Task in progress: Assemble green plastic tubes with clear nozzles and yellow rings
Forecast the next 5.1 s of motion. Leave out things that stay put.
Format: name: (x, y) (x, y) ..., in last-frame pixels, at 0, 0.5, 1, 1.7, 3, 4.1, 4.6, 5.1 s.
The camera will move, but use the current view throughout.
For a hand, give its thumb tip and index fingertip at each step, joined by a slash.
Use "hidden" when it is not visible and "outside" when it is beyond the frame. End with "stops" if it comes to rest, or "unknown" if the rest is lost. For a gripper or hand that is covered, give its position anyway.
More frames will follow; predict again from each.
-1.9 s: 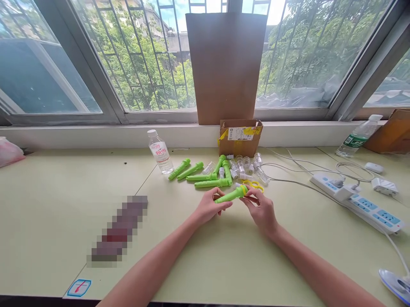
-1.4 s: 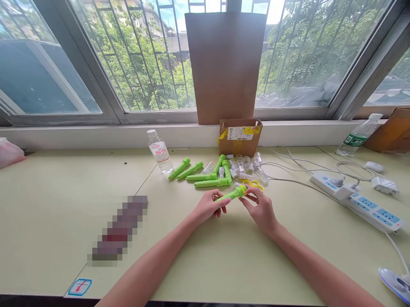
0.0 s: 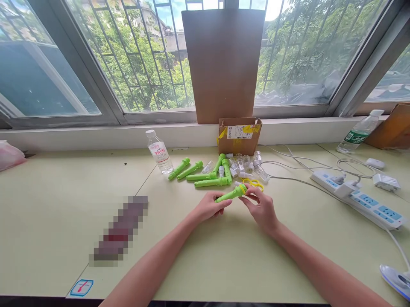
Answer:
left hand: (232, 201)/(229, 205) (230, 196)/(226, 201) (229, 196)/(226, 202) (234, 203)/(228, 198) (231, 198)/(229, 205) (228, 193)/(228, 205) (231, 194)/(229, 203) (231, 197)/(228, 208)

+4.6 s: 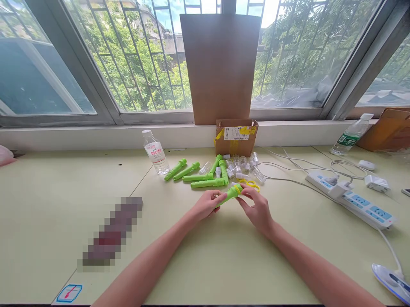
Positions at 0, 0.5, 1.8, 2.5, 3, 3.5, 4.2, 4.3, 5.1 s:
left hand: (228, 195)/(226, 203) (228, 198)/(225, 209) (231, 203)/(226, 203) (230, 200)/(226, 209) (230, 200)/(227, 206) (230, 201)/(228, 206) (230, 199)/(228, 211) (229, 199)/(228, 209) (232, 204)/(227, 203)

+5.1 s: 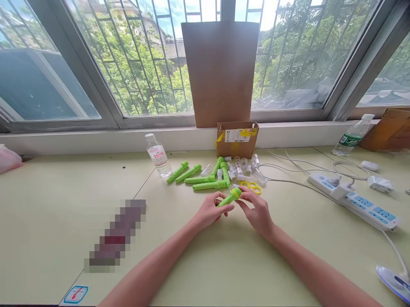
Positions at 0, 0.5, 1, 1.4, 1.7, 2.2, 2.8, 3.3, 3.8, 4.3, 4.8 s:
green plastic tube: (228, 200) (227, 202) (227, 201) (227, 202) (227, 202) (227, 201) (227, 201) (228, 203) (225, 204) (224, 206) (222, 206)
left hand: (234, 205)/(228, 205) (230, 199)/(230, 211) (232, 203)/(230, 207) (233, 204)/(230, 206) (232, 201)/(232, 205) (235, 207)/(227, 203) (234, 205)/(230, 206) (232, 200)/(233, 209) (233, 205)/(230, 207) (229, 197)/(232, 208) (227, 195)/(232, 205)
right hand: (239, 201)/(238, 200) (237, 204)/(238, 199) (239, 201)/(238, 200) (239, 201)/(238, 200) (239, 202)/(238, 200) (237, 204)/(236, 200) (239, 201)/(237, 201) (237, 204)/(236, 199) (238, 204)/(236, 201) (238, 204)/(236, 199) (250, 187)/(245, 191)

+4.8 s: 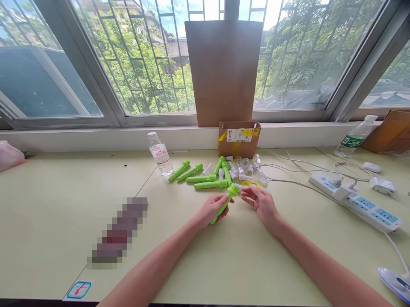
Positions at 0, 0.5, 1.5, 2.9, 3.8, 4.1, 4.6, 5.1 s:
green plastic tube: (224, 205) (224, 206) (223, 192) (222, 198) stops
yellow ring: (233, 191) (233, 190) (228, 186) (229, 198) (232, 199) (233, 198) (234, 199) (232, 195)
clear nozzle with white base: (240, 187) (240, 187) (236, 195) (240, 198) (243, 200) (244, 199) (246, 199) (243, 193)
left hand: (229, 194)/(233, 204) (230, 194)/(233, 203) (228, 194)/(229, 197) (220, 201)/(226, 198) (225, 203)/(228, 198) (225, 203)/(228, 198) (224, 203)/(229, 199) (222, 201)/(227, 195)
right hand: (251, 187)/(246, 190) (253, 186)/(248, 188) (239, 199)/(237, 194) (241, 201)/(237, 198) (246, 198)/(241, 200) (256, 191)/(248, 190) (258, 183)/(258, 181) (260, 182)/(263, 178)

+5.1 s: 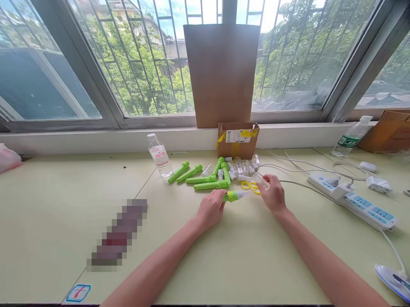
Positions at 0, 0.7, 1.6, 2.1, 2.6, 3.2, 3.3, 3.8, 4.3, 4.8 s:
yellow ring: (231, 196) (230, 202) (237, 203) stops
clear plastic cap: (261, 181) (239, 204) (245, 206) stops
left hand: (222, 201)/(226, 196) (217, 204)/(225, 204) (215, 188)/(212, 195) (219, 190)/(217, 196) (221, 192)/(218, 198) (223, 194)/(220, 198) (224, 198)/(220, 196) (224, 198)/(220, 198) (225, 204)/(222, 206) (226, 209)/(224, 204)
right hand: (259, 183)/(262, 178) (245, 207)/(232, 200) (238, 206)/(237, 199) (238, 210)/(238, 202) stops

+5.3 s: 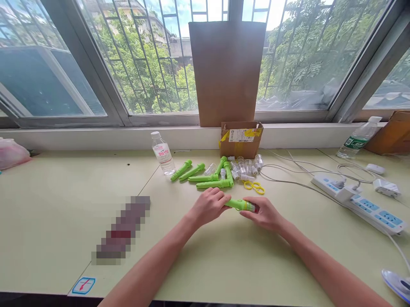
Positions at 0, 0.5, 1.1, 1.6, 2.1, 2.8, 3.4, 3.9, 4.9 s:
green plastic tube: (231, 203) (227, 209) (227, 208) (224, 207) (223, 208) (224, 209) (228, 209) (229, 204) (229, 203)
yellow ring: (244, 206) (240, 210) (238, 210) (234, 209) (232, 210) (233, 211) (237, 210) (238, 206) (239, 202)
clear plastic cap: (252, 208) (247, 214) (247, 213) hidden hidden hidden (245, 213) (246, 207) (247, 203)
left hand: (231, 206)/(229, 203) (216, 202)/(217, 207) (214, 204)/(216, 206) (214, 207)/(213, 209) (218, 211)/(215, 213) (219, 212)/(216, 215) (219, 210)/(219, 209) (225, 204)/(221, 204) (232, 209)/(223, 204)
right hand: (241, 212)/(243, 211) (237, 215)/(243, 219) (234, 216)/(241, 219) (232, 215)/(237, 211) (232, 216)/(235, 208) (233, 218)/(234, 205) (234, 217)/(244, 216) (235, 211)/(236, 201) (237, 208)/(237, 198)

